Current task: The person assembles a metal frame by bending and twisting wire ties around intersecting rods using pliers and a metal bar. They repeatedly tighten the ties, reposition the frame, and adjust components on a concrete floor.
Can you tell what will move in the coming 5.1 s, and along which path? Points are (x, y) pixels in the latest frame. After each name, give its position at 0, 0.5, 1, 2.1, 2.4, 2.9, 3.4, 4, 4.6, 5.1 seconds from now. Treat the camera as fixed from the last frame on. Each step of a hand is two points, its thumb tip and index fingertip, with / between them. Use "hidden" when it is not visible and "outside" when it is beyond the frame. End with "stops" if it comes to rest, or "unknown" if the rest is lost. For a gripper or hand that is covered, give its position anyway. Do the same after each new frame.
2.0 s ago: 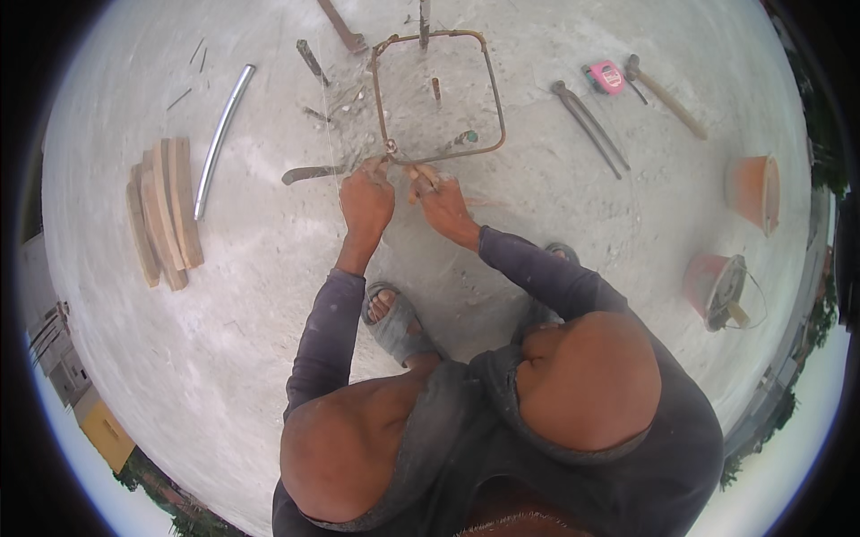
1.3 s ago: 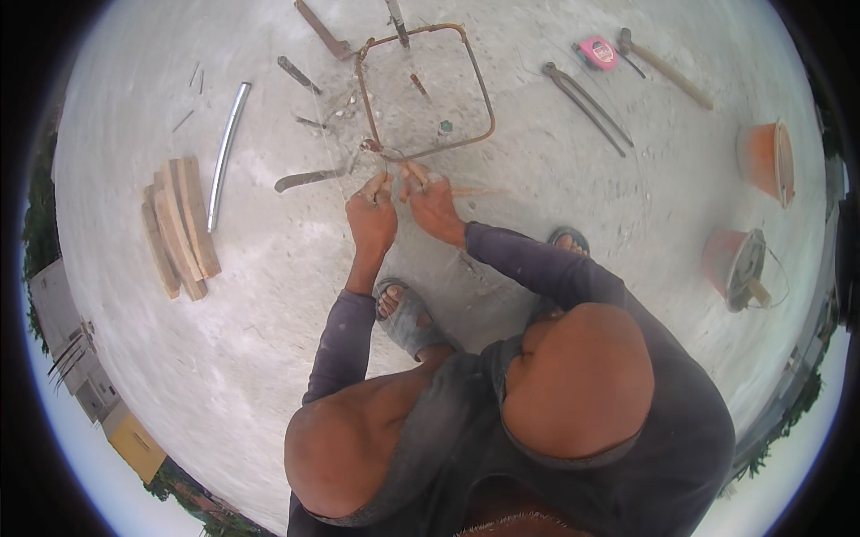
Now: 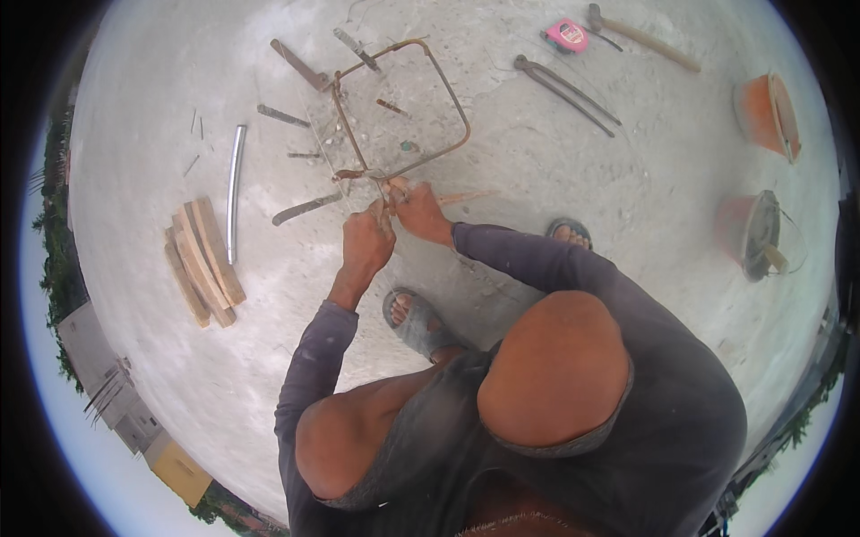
long steel pincers: (564, 91) (564, 91) (564, 91) (564, 91) (564, 91) (564, 91) (564, 91) (557, 79) (560, 89) (616, 72)
thin tie wire: (382, 193) (393, 186) (379, 180) (377, 180) (383, 192) (380, 203) (375, 196) (388, 215) (387, 182) (385, 186)
left hand: (384, 213)/(384, 203) (387, 171)/(395, 174) (381, 169)/(377, 163) (368, 187)/(367, 182) (374, 189)/(376, 185) (383, 188)/(382, 192) (375, 186)/(369, 186) (380, 186)/(387, 180) (393, 185)/(384, 186) (378, 186)/(388, 184)
right hand: (391, 191)/(387, 191) (393, 208)/(383, 197) (394, 202)/(387, 187) (386, 210)/(384, 206) (380, 216)/(378, 220) (372, 243)/(374, 238) (534, 147)/(535, 132) (573, 98)/(579, 78) (564, 104)/(573, 95) (624, 90)/(630, 73)

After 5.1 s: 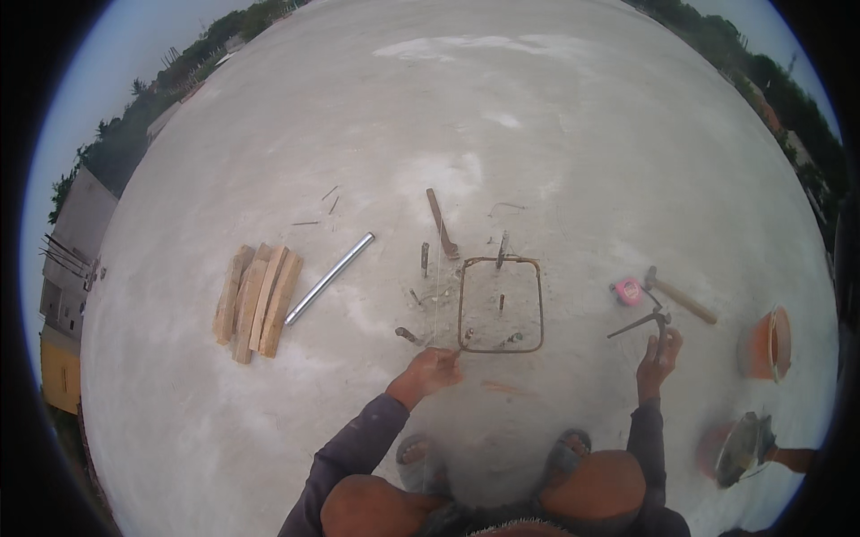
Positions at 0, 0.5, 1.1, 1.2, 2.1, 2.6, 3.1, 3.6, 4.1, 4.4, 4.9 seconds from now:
long steel pincers: (652, 324) (767, 299) (498, 438) (483, 422) (454, 395) (455, 390) (450, 390) (455, 397) (459, 398) (461, 402) (456, 396)
left hand: (451, 351)/(458, 354) (460, 356)/(462, 357) (457, 358)/(456, 355) (453, 358)/(452, 354) (446, 374)/(452, 360) (446, 368)/(455, 356) (446, 371)/(455, 356) (457, 365)/(457, 366) (475, 362)/(468, 376) (476, 359)/(468, 376) (448, 368)/(439, 373)
right hand: (653, 337)/(661, 325) (805, 297)/(780, 243) (494, 433)/(497, 451) (476, 422)/(476, 429) (451, 399)/(457, 390) (448, 397)/(456, 388) (442, 400)/(445, 394) (454, 394)/(441, 408) (449, 417)/(467, 409) (442, 425)/(468, 415) (443, 420)/(442, 426)

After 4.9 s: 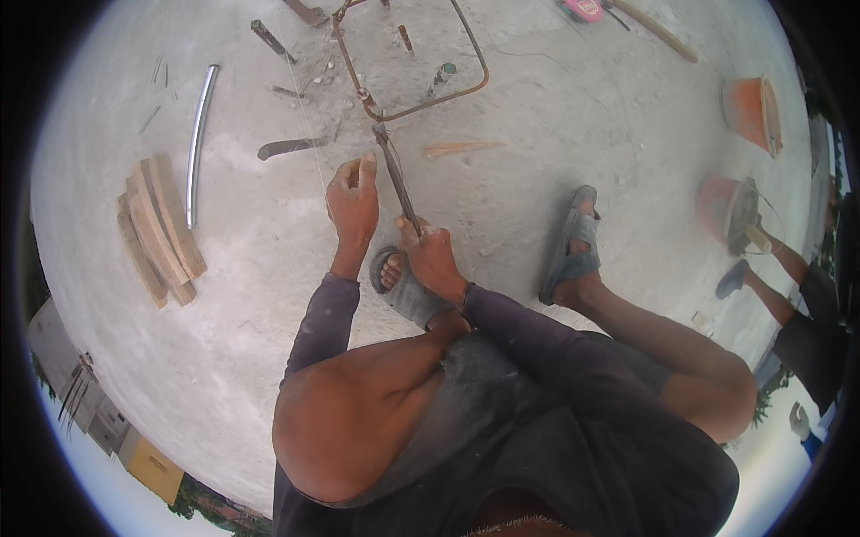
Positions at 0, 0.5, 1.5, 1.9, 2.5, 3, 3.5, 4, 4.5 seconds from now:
long steel pincers: (400, 185) (397, 192) (400, 193) (393, 192) (388, 195) (385, 195) (398, 191) (420, 195) (412, 199)
left hand: (374, 155)/(368, 165) (402, 137)/(407, 146) (403, 141)/(409, 152) (397, 141)/(409, 152) (392, 151)/(403, 151) (401, 141)/(399, 156) (406, 133)/(396, 158) (409, 130)/(407, 150) (404, 133)/(406, 151)
right hand: (400, 221)/(403, 226) (396, 228)/(379, 238) (405, 235)/(393, 250) (394, 238)/(382, 251) (384, 249)/(381, 247) (369, 237)/(361, 249) (398, 245)/(401, 261) (410, 240)/(439, 247) (402, 242)/(426, 248)

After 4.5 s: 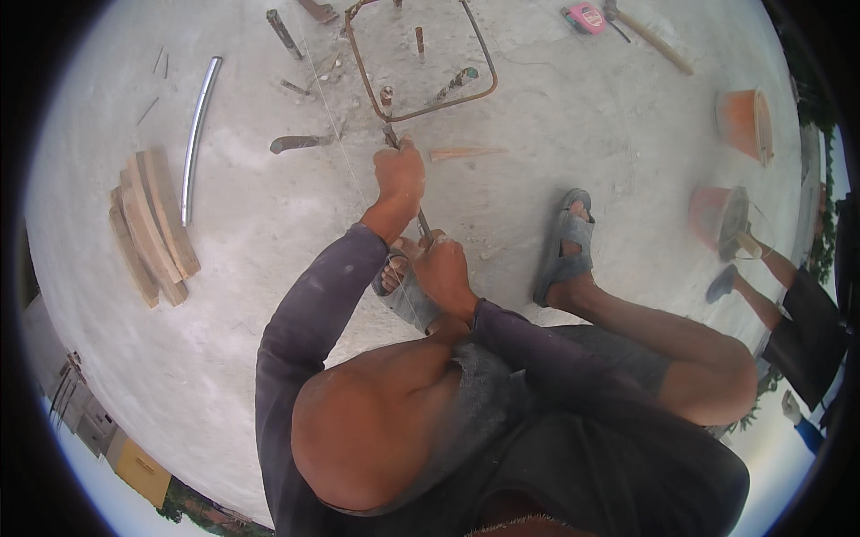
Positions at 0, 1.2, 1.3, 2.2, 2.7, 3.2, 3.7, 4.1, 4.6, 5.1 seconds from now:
long steel pincers: (415, 201) (402, 199) (405, 200) (401, 204) (408, 199) (452, 190) (560, 168) (564, 156) stops
thin tie wire: hidden hidden hidden hidden hidden (410, 184) (463, 194) (497, 185) (494, 151) (513, 181)
left hand: (408, 135)/(410, 153) (407, 139)/(399, 161) (410, 138)/(404, 163) (404, 137)/(399, 164) (389, 135)/(397, 139) (417, 169)/(426, 171) (451, 154)/(461, 154) (463, 137)/(475, 132) (430, 139)/(460, 142) (471, 182)/(476, 193)
right hand: (405, 244)/(427, 250) (381, 243)/(398, 231) (387, 240)/(395, 235) (384, 253)/(392, 236) (419, 238)/(388, 245) (484, 194)/(497, 198) (607, 163)/(601, 168) (539, 171)/(526, 177) (514, 167)/(506, 176) (543, 180)/(544, 190)

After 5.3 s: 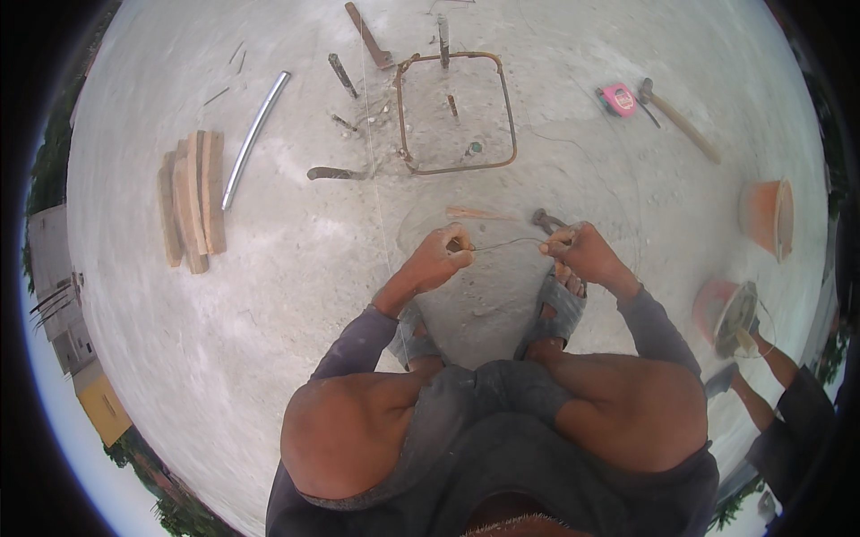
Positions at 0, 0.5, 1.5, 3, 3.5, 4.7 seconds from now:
thin tie wire: (508, 242) (518, 243) (468, 174) (452, 171) (451, 179) (447, 186)
left hand: (470, 257)/(469, 245) (488, 266)/(489, 269) (449, 178)/(437, 149) (446, 191)/(448, 176) (439, 199)/(445, 183) (440, 213)/(443, 205)
right hand: (547, 245)/(549, 255) (550, 245)/(550, 251) (504, 201)/(498, 191) (468, 183)/(464, 178) (466, 181)/(467, 178) (462, 176)/(456, 176)

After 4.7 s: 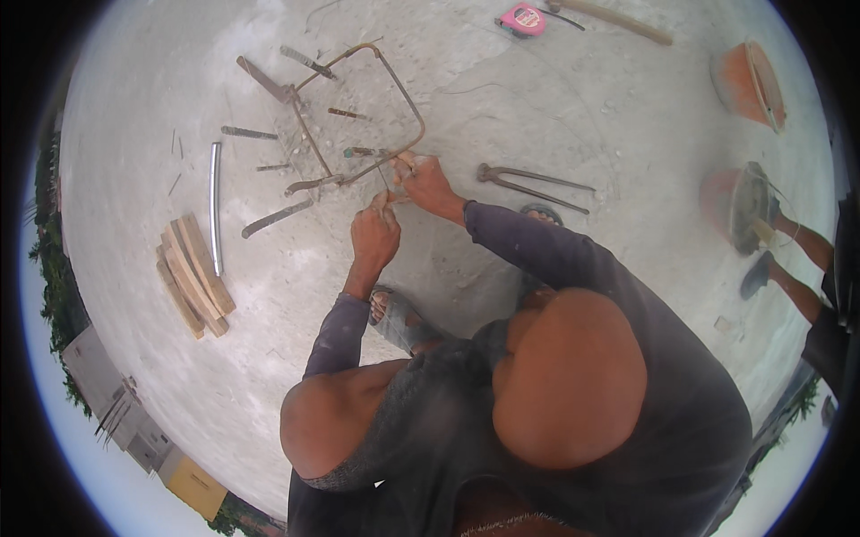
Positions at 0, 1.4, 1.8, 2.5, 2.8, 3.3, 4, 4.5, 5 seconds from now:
thin tie wire: (384, 180) (392, 152) (377, 157) (368, 161) (365, 161) (372, 166) (368, 181) (380, 181) (387, 172)
left hand: (387, 207)/(390, 198) (397, 143)/(413, 139) (371, 178)/(375, 166) (357, 166)/(362, 145) (361, 169)/(358, 161) (363, 174)/(362, 169) (346, 210)/(345, 202) (383, 182)/(390, 187) (392, 170)/(406, 169)
right hand: (393, 165)/(391, 166) (393, 182)/(389, 178) (383, 167)/(392, 176) (390, 162)/(392, 177) (391, 166)/(392, 170) (391, 169)/(392, 172) (394, 177)/(390, 177) (398, 189)/(391, 184) (398, 187)/(393, 174)

